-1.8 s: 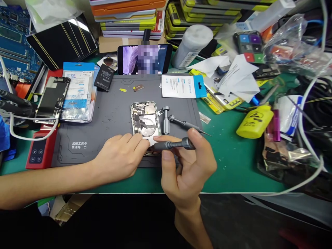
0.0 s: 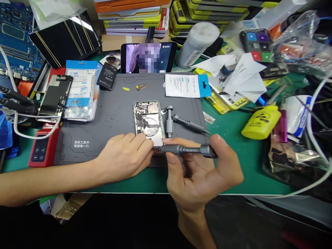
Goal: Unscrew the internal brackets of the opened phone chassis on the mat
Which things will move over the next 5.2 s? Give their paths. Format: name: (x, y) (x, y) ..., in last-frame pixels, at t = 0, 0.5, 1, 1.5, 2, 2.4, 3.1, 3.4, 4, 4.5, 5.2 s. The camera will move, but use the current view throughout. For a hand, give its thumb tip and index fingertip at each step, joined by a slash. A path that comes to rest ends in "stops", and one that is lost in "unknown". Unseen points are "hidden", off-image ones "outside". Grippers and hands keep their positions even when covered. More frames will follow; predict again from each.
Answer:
gray precision screwdriver: (184, 149) (189, 150) (201, 150) (185, 153) (173, 155) (175, 157) (181, 156) (186, 161) (218, 154) (210, 148) (203, 150)
left hand: (151, 149)/(144, 150) (144, 146)/(145, 149) (152, 148)/(142, 150) (152, 148)/(142, 151) (151, 149)/(142, 152) (152, 150)/(144, 152) (152, 149)/(149, 149) (153, 152)/(151, 149) (150, 150)/(150, 150) (160, 147)/(155, 146) (159, 148)/(158, 146)
right hand: (161, 153)/(212, 140) (167, 153)/(224, 140) (175, 154)/(241, 144) (167, 155)/(211, 147) (158, 154)/(186, 150) (165, 159)/(190, 154) (161, 154)/(207, 153) (166, 155)/(220, 155) (180, 151)/(262, 151) (178, 149)/(259, 136) (176, 150)/(238, 138)

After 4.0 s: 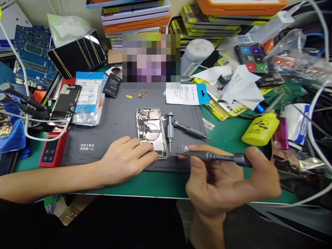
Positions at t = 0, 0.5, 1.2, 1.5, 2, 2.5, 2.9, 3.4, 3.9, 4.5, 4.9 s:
gray precision screwdriver: (215, 158) (208, 152) (201, 154) (198, 154) (188, 154) (192, 154) (196, 156) (196, 155) (203, 162) (210, 162) (208, 162)
left hand: (152, 154)/(152, 154) (162, 151)/(157, 150) (160, 152)/(159, 150) (163, 154)/(159, 150) (164, 153)/(157, 151) (166, 155)/(158, 150) stops
right hand: (181, 155)/(250, 154) (179, 153)/(248, 141) (177, 154)/(229, 142) (175, 155)/(223, 144) (168, 154)/(200, 144) (177, 158)/(214, 144) (181, 161)/(218, 147) (172, 156)/(222, 145) (174, 158)/(238, 151) (181, 160)/(244, 150) (181, 161)/(244, 151)

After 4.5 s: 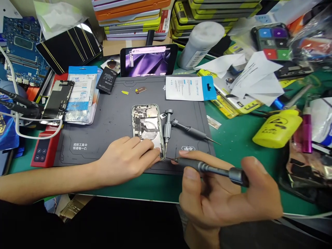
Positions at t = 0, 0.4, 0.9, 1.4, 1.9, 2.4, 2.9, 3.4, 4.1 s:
gray precision screwdriver: (209, 169) (206, 169) (212, 173) (212, 172) (208, 169) (208, 169) (198, 166) (194, 166) (189, 167)
left hand: (161, 158)/(154, 152) (162, 158)/(154, 152) (161, 159)/(154, 152) (161, 160)/(154, 151) (164, 163)/(154, 151) (164, 163)/(155, 150) (165, 165)/(154, 151) (164, 164)/(153, 152) (158, 158)/(157, 151)
right hand: (177, 163)/(249, 160) (178, 164)/(249, 161) (179, 163)/(255, 168) (179, 163)/(255, 167) (176, 162)/(255, 167) (175, 163)/(252, 166) (174, 162)/(232, 162) (172, 161)/(221, 163) (186, 171)/(217, 165)

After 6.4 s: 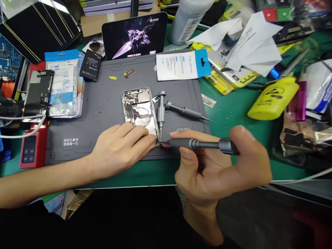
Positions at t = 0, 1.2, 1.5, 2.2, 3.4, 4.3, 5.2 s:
gray precision screwdriver: (198, 144) (207, 155) (206, 153) (201, 153) (199, 153) (217, 126) (194, 105)
small black and silver phone component: hidden hidden hidden (150, 147) hidden (92, 116) (92, 116)
left hand: (154, 144)/(150, 139) (150, 141)/(149, 139) (152, 143)/(149, 137) (145, 145)/(148, 148) (100, 108)/(104, 113) (120, 154)/(134, 141) (126, 157)/(136, 141)
right hand: (176, 151)/(239, 134) (176, 152)/(265, 148) (175, 152)/(262, 148) (171, 150)/(255, 148) (172, 150)/(233, 143) (192, 136)/outside (176, 115)/(173, 101)

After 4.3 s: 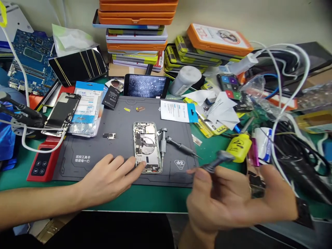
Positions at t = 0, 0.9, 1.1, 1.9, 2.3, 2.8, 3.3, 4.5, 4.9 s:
gray precision screwdriver: (214, 165) (194, 142) (198, 143) (209, 145) stops
gray precision screwdriver: (183, 148) (183, 148) (184, 140) (193, 155) (212, 156) (250, 183) (199, 164) (180, 159) (206, 154)
silver-gray precision screwdriver: (163, 144) (163, 144) (163, 144) (163, 144) (163, 144) (163, 144) (163, 144) (172, 138) (185, 137)
left hand: (127, 174)/(143, 163) (133, 178)/(144, 164) (133, 177)/(144, 162) (134, 177)/(144, 163) (134, 176)/(143, 163) (137, 175)/(143, 160) (140, 179)/(145, 163) (132, 171)/(146, 162) (132, 172)/(146, 163)
right hand: (194, 168)/(276, 167) (179, 147)/(177, 135) (182, 141)/(179, 138) (194, 153)/(184, 145) (201, 160)/(238, 131) (213, 174)/(255, 161) (189, 167)/(227, 148) (182, 158)/(172, 144) (193, 147)/(197, 151)

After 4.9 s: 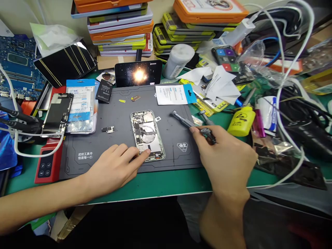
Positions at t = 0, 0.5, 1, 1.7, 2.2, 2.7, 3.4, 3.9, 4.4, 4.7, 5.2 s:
gray precision screwdriver: (207, 135) (231, 142) (206, 136) (203, 148) (205, 146) (207, 147) (165, 147) (160, 148) stops
silver-gray precision screwdriver: (183, 121) (202, 125) stops
left hand: (135, 163)/(148, 152) (136, 166)/(147, 156) (137, 164)/(142, 158) (141, 166)/(134, 161) (134, 165)/(140, 165) (135, 164)/(143, 154) (135, 170)/(143, 159) (136, 170)/(141, 161) (135, 162)/(142, 159) (135, 163)/(143, 156) (136, 159)/(140, 157)
right hand: (193, 129)/(197, 133) (210, 138)/(240, 113) (186, 143)/(218, 121) (192, 148)/(214, 128) (197, 146)/(219, 126) (194, 145)/(222, 126) (149, 151)/(175, 129) (146, 150)/(162, 134) (152, 158)/(160, 139) (152, 158)/(162, 138) (152, 158)/(167, 140)

